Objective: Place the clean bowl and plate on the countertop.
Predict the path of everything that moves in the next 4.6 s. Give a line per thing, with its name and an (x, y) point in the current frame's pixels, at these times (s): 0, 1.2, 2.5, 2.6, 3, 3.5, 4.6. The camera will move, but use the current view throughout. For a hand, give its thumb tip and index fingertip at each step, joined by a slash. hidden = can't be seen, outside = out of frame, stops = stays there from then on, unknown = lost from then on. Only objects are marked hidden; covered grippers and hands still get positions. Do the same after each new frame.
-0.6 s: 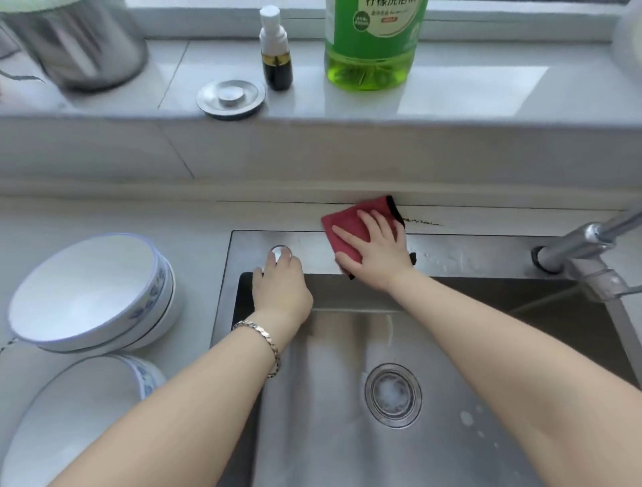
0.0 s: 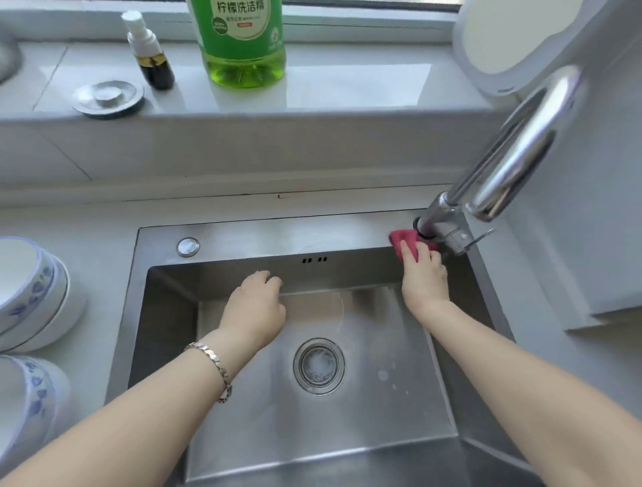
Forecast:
red cleaning cloth with black trim: (409, 244) (276, 237) (543, 421) (562, 423) (594, 401) outside outside
left hand: (273, 298)/(278, 279) (238, 286)/(245, 278) (431, 402)/(428, 392) (434, 409)/(431, 400) (425, 439)/(426, 431) (341, 479)/(351, 474) outside
right hand: (417, 273)/(406, 240) (285, 247)/(262, 246) (576, 445)/(532, 445) (596, 440)/(549, 431) (623, 429)/(564, 393) outside outside

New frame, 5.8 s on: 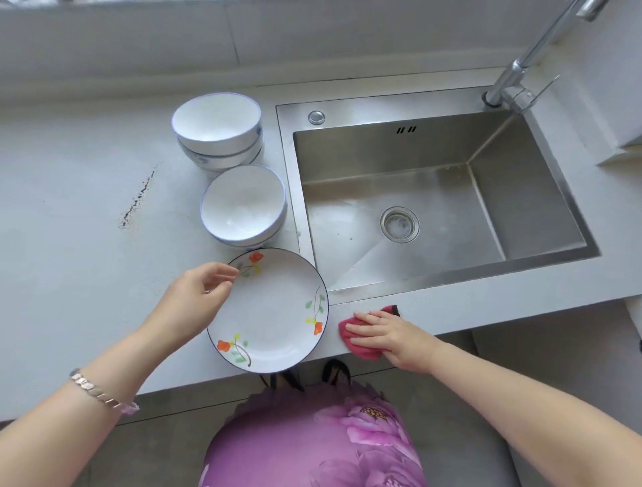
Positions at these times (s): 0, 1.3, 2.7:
red cleaning cloth with black trim: (365, 333) (170, 145) outside
left hand: (227, 281)/(241, 274) (60, 213)/(68, 200) (306, 19)/(309, 26)
right hand: (384, 342)/(354, 345) (157, 150)/(162, 128) outside

